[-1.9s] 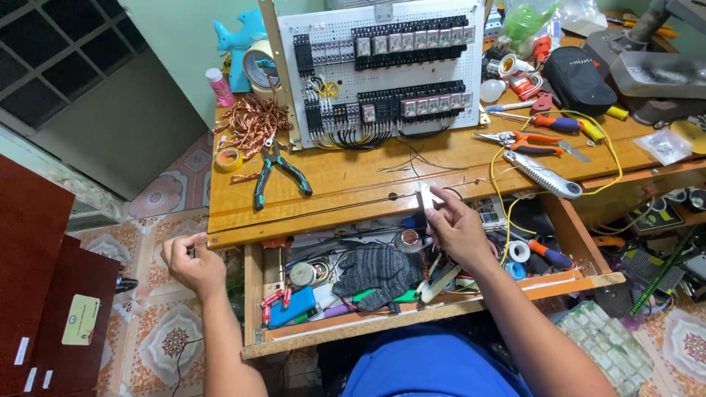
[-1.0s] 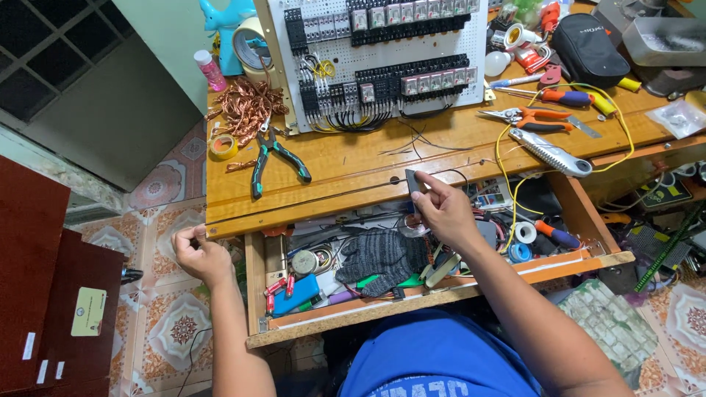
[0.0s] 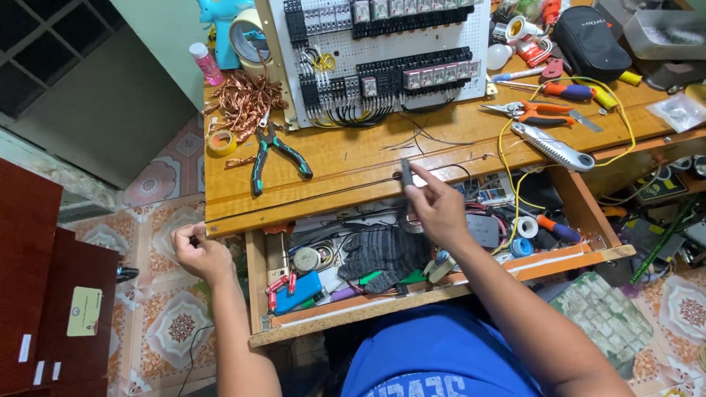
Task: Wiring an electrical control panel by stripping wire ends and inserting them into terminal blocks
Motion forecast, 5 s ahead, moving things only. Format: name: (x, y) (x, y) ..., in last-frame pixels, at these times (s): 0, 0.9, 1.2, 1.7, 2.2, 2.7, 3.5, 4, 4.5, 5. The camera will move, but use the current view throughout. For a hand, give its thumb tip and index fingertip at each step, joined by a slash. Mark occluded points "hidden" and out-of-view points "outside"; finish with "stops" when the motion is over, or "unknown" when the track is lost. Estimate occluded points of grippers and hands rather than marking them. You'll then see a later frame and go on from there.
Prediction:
right hand: (407, 191)/(408, 165) (419, 191)/(419, 168) (421, 190)/(421, 168) (419, 191)/(418, 170) (421, 190)/(420, 167) (421, 190)/(419, 169) (419, 190)/(417, 170) (414, 192)/(413, 172) (404, 191)/(405, 171) (409, 190)/(409, 169)

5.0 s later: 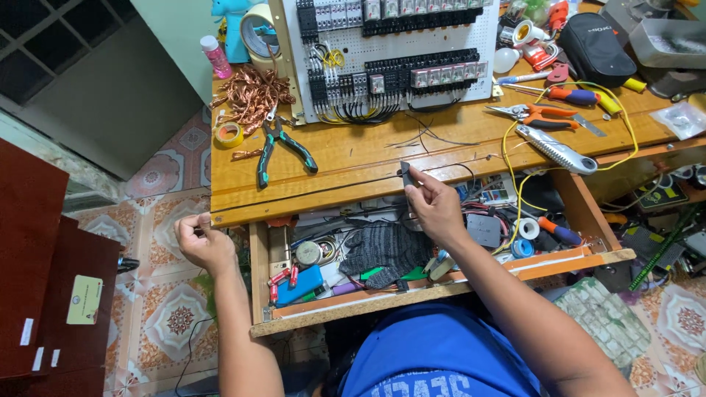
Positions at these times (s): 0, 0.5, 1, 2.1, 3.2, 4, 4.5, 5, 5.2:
flat metal knife blade: (407, 178) (408, 176) (406, 177) (367, 197) (400, 180) (401, 178) (378, 180) (371, 182) (371, 183)
right hand: (411, 189)/(412, 169) (407, 187)/(410, 167) (403, 187)/(411, 167) (368, 208)/(371, 186) (405, 194)/(404, 172) (403, 191)/(402, 171) (379, 193)/(379, 172) (369, 194)/(371, 174) (369, 195)/(371, 175)

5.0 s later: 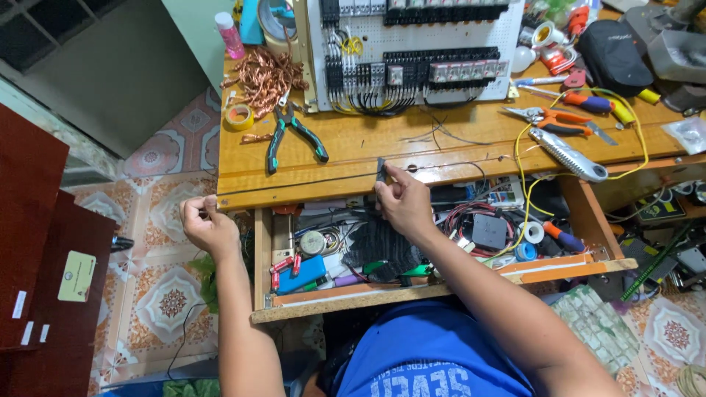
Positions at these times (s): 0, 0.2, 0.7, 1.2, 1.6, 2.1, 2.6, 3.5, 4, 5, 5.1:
flat metal knife blade: (381, 173) (382, 173) (383, 178) (376, 175) (295, 200) (412, 128) (394, 175) (378, 180) (373, 178) (378, 180) (379, 180)
right hand: (378, 184)/(382, 165) (378, 185)/(382, 165) (380, 193)/(383, 173) (373, 188)/(377, 166) (291, 221)/(291, 184) (407, 144)/(404, 143) (394, 190)/(395, 166) (382, 193)/(382, 172) (373, 193)/(374, 169) (382, 194)/(382, 169) (383, 194)/(383, 170)

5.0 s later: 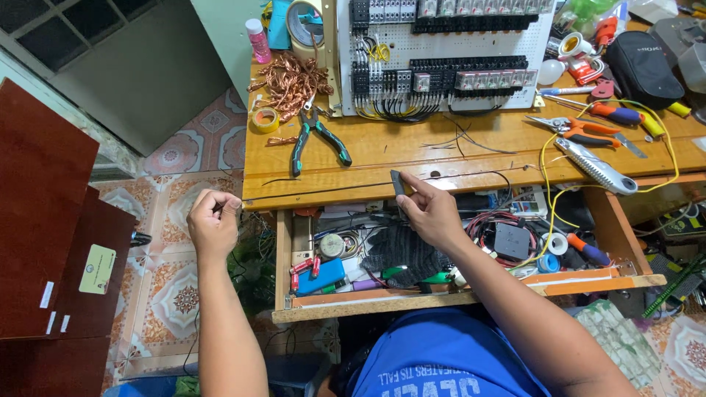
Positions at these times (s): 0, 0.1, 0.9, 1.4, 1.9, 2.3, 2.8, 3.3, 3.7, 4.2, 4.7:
flat metal knife blade: (398, 186) (399, 187) (343, 204) (406, 166) (454, 156) (457, 157) (509, 131) (501, 132) (499, 134) stops
long thin black wire: (355, 186) (355, 187) (357, 188) (352, 187) (362, 216) (377, 213) (397, 199) (404, 193) (400, 196) (400, 203) (381, 184)
short black insulation strip: (277, 180) (277, 180) (277, 180) (277, 180) (277, 180) (277, 180) (284, 179) (351, 158) (405, 142) stops
left hand: (237, 195)/(236, 203) (237, 194)/(236, 204) (237, 194)/(235, 203) (235, 194)/(235, 201) (253, 251)/(253, 248) (276, 214)/(271, 207) (279, 175)/(273, 179) (393, 129)/(388, 127) (403, 157)/(402, 140) (386, 230)/(382, 209) (344, 191)/(343, 190)
right hand: (402, 200)/(402, 176) (403, 201)/(403, 177) (337, 218)/(338, 184) (406, 180)/(416, 148) (459, 167)/(458, 162) (459, 169)/(462, 171) (508, 139)/(506, 139) (500, 140)/(500, 140) (496, 143)/(496, 143) stops

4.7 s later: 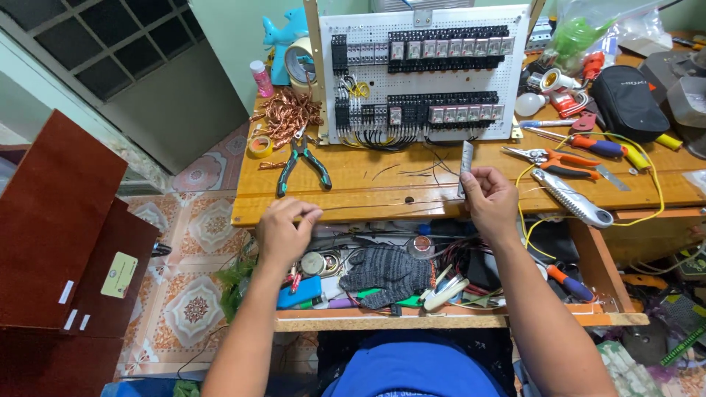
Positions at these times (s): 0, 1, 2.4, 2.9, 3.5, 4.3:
flat metal knife blade: (466, 167) (425, 185) (363, 210) (332, 211) (359, 207) (363, 208)
long thin black wire: (353, 207) (335, 211) (336, 207) (331, 208) (329, 205) (336, 206)
left hand: (317, 213)/(317, 212) (239, 213)/(230, 218) (239, 207)/(229, 215) stops
right hand: (464, 174)/(465, 173) (428, 197)/(430, 181) (367, 222)/(366, 201) (335, 223)/(337, 197) (361, 219)/(363, 198) (364, 218)/(365, 198)

